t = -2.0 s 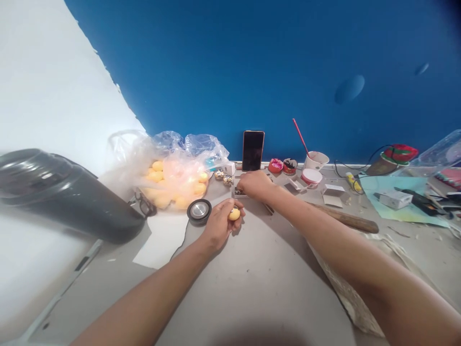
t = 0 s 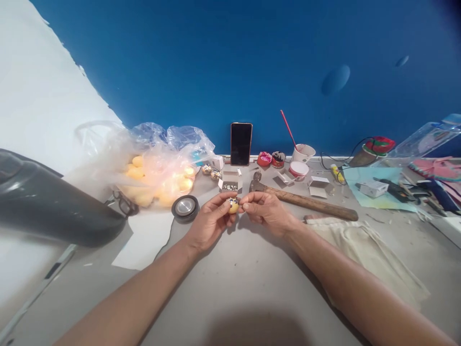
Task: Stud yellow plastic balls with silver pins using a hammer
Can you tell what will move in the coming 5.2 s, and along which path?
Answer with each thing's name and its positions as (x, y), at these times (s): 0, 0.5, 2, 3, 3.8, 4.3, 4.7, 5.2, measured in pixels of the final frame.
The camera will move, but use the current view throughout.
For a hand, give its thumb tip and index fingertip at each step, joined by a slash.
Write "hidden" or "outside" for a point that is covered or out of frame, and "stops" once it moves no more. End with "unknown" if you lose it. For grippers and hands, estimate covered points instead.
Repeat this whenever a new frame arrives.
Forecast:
left hand: (233, 202)/(236, 195) (241, 209)/(237, 198) (240, 214)/(236, 204) (241, 213)/(232, 203) (242, 212)/(238, 201) (238, 209)/(241, 200) (236, 206)/(240, 198) (244, 215)/(247, 199)
right hand: (241, 205)/(242, 206) (242, 204)/(245, 207) (240, 208)/(244, 211) (240, 207)/(244, 211) (240, 206)/(244, 206) (236, 213)/(242, 206) (234, 214)/(240, 206) (238, 206)/(242, 208)

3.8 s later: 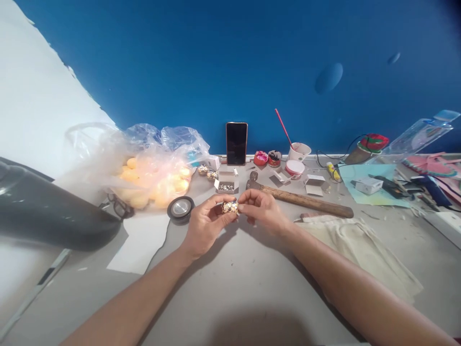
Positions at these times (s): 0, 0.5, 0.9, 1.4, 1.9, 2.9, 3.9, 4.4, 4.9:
wooden-handled claw hammer: (295, 199) (295, 199) (295, 199) (295, 199) (295, 199) (301, 207) (292, 203) stops
yellow ball studded with pins: (230, 208) (229, 209) (230, 210) (232, 212) (229, 211) (220, 205) stops
right hand: (235, 207)/(240, 207) (232, 213)/(238, 206) (229, 214)/(236, 206) (233, 206)/(238, 208) (233, 209)/(236, 207) (253, 192)/(261, 188) (243, 200)/(249, 196) stops

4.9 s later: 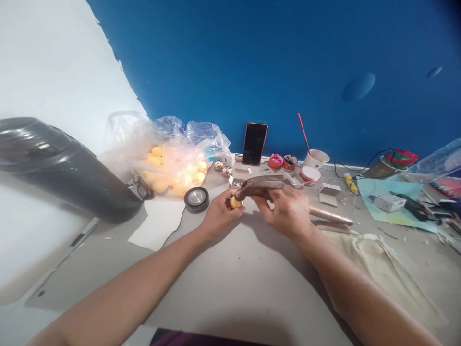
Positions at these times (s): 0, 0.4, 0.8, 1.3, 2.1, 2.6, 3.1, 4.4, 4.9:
wooden-handled claw hammer: (306, 208) (310, 207) (310, 205) (310, 205) (316, 209) (311, 202) stops
left hand: (243, 209)/(245, 199) (243, 210)/(244, 201) (243, 210)/(244, 200) (245, 209)/(245, 205) (244, 201)/(246, 190) (250, 206)/(244, 195) (246, 199)/(245, 193) (232, 191)/(236, 192) (229, 190)/(237, 192)
right hand: (257, 195)/(264, 195) (257, 192)/(265, 192) (259, 190)/(266, 190) (259, 191)/(266, 191) (274, 197)/(271, 190) (248, 209)/(245, 196) (253, 204)/(249, 194) (253, 175)/(252, 179) (246, 181)/(245, 183)

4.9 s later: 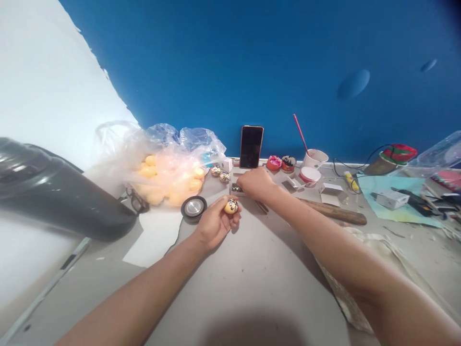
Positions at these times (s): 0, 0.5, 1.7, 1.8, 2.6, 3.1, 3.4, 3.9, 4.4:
yellow ball studded with pins: (230, 207) (231, 206) (234, 215) (234, 214) (236, 215) (241, 204) (240, 206) stops
left hand: (228, 197)/(236, 199) (228, 197)/(235, 199) (241, 208)/(236, 211) (244, 208)/(238, 212) (240, 201)/(246, 209) (242, 206)/(243, 195) (246, 209)/(240, 198) (251, 213)/(243, 197) (252, 218)/(245, 203)
right hand: (245, 186)/(244, 188) (243, 182)/(241, 183) (242, 205)/(236, 208) (243, 202)/(237, 202) (249, 206)/(253, 208) (255, 201)/(256, 200) (255, 202)/(257, 203) (250, 207)/(252, 210) (248, 209)/(251, 211)

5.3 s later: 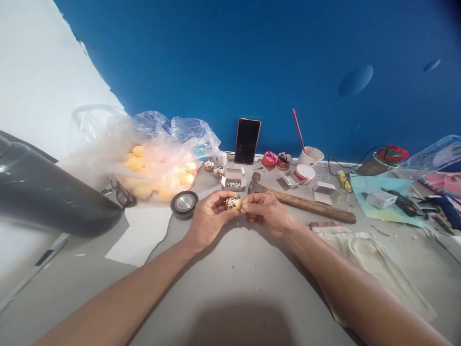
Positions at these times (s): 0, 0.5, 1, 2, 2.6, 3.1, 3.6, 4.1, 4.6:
left hand: (243, 210)/(236, 197) (242, 210)/(237, 197) (231, 197)/(234, 195) (242, 209)/(236, 197) (242, 214)/(238, 198) (239, 214)/(240, 199) (240, 214)/(243, 200) (238, 211)/(238, 204) (246, 216)/(237, 202)

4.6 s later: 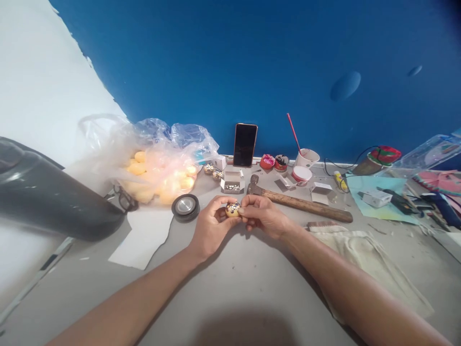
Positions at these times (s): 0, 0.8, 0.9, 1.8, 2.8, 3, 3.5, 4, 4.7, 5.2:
wooden-handled claw hammer: (296, 204) (296, 204) (296, 204) (300, 205) (298, 210) (297, 214) (297, 209) (302, 207) (299, 214) (299, 211)
yellow ball studded with pins: (233, 210) (230, 211) (229, 213) (220, 209) (225, 206) (224, 207) (225, 207) (227, 209) stops
left hand: (244, 217)/(236, 204) (238, 211)/(244, 203) (239, 213)/(244, 204) (221, 193)/(227, 202) (236, 213)/(235, 204) (238, 214)/(236, 204) (237, 216)/(234, 206) stops
right hand: (237, 212)/(244, 212) (235, 215)/(241, 215) (235, 218)/(240, 217) (266, 196)/(266, 193) (249, 198)/(255, 195) (248, 201)/(253, 200) (259, 197)/(260, 203) (263, 196)/(263, 201) (260, 201)/(260, 203) (261, 199)/(262, 203)

